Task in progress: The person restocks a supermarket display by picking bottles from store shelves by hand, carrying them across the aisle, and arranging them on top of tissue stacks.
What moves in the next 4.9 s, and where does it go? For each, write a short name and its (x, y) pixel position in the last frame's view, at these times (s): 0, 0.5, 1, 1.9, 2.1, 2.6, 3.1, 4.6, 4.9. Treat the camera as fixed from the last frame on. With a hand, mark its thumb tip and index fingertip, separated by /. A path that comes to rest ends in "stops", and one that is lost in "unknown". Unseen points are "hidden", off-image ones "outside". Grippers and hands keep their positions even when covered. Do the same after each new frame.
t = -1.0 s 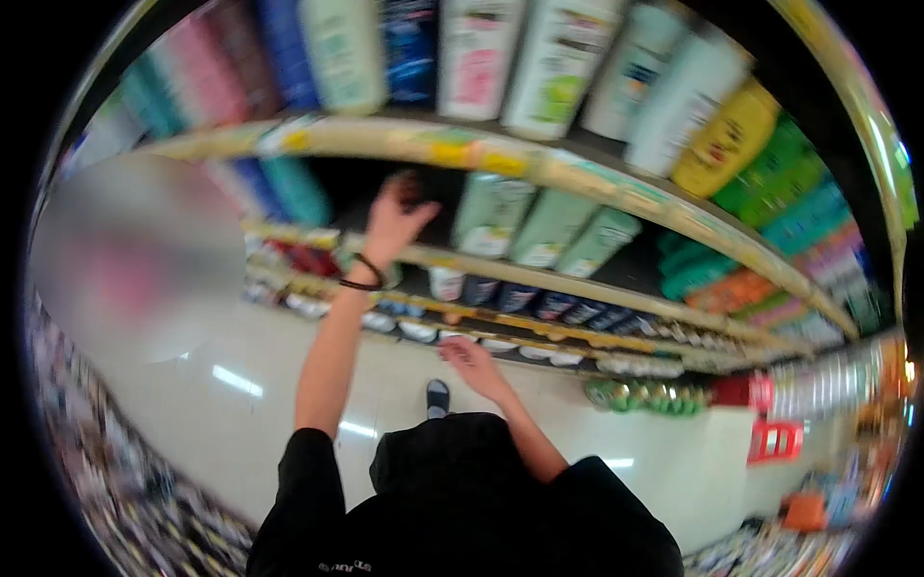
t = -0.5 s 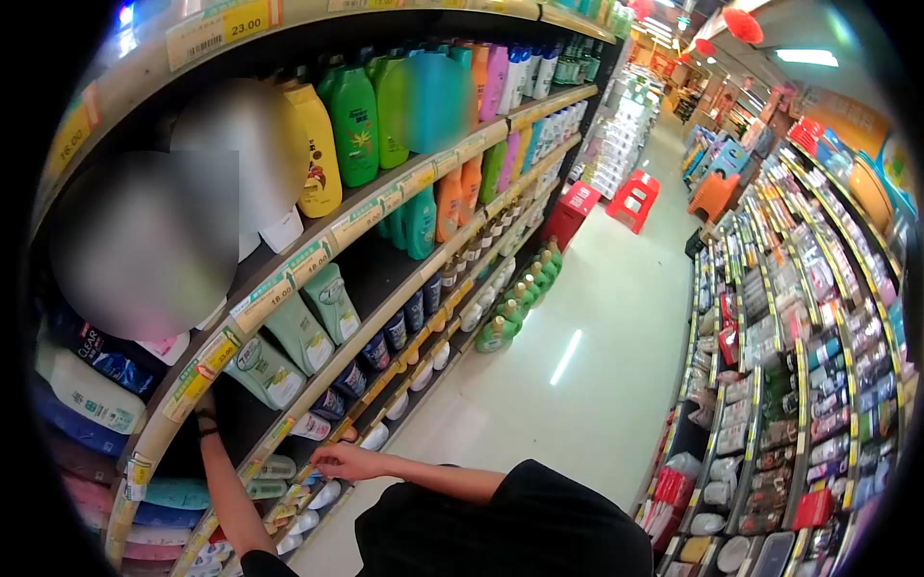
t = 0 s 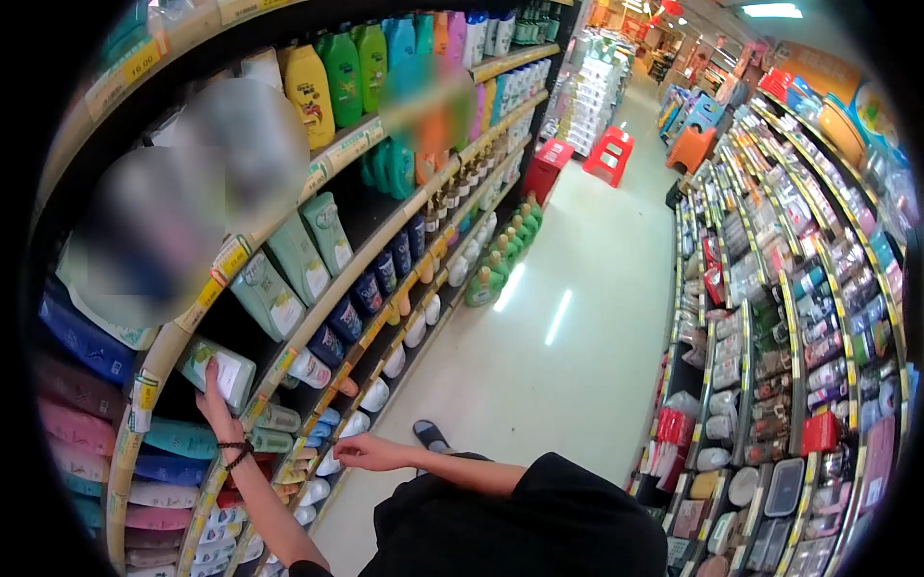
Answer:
pale green pump bottle: (217, 371) (353, 449) (576, 382) (707, 267) (711, 248) (708, 198) (694, 168) (649, 107) (642, 101)
left hand: (212, 361)/(210, 362) (374, 460)/(360, 450) (591, 403)/(570, 397) (701, 276)/(698, 256) (704, 253)/(700, 238) (706, 199)/(701, 187) (697, 166)/(691, 155) (649, 103)/(642, 97) (641, 97)/(635, 92)
right hand: (341, 460)/(336, 458) (419, 446)/(405, 446) (584, 387)/(568, 383) (714, 279)/(701, 272) (719, 261)/(706, 253) (714, 206)/(704, 201) (696, 176)/(691, 177) (651, 112)/(649, 113) (644, 105)/(642, 106)

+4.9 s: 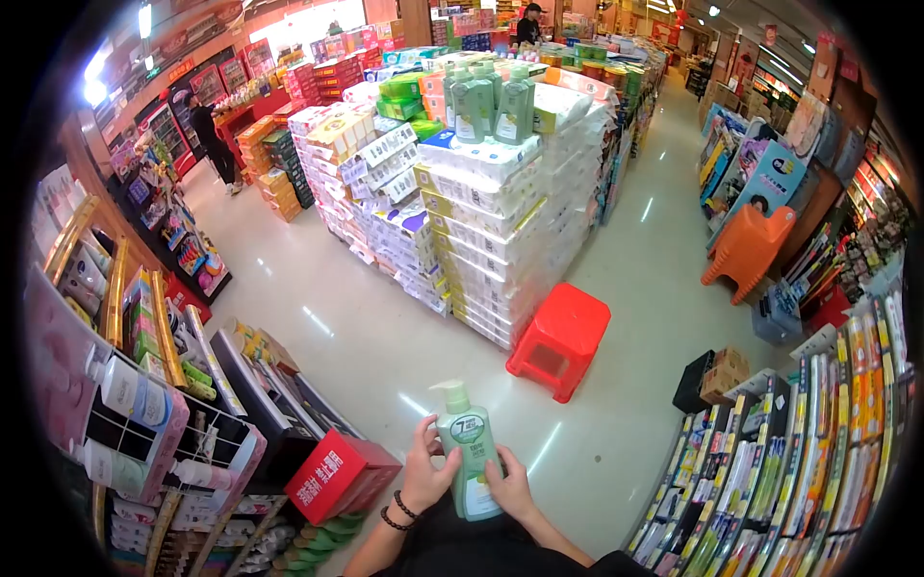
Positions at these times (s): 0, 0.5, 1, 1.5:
pale green pump bottle: (469, 454) (462, 330) (462, 229) (489, 153)
left hand: (457, 451)/(434, 416) (453, 324)/(434, 297) (459, 225)/(438, 195) (489, 149)/(475, 125)
right hand: (483, 462)/(485, 447) (478, 343)/(480, 329) (481, 244)/(477, 237) (503, 166)/(499, 172)

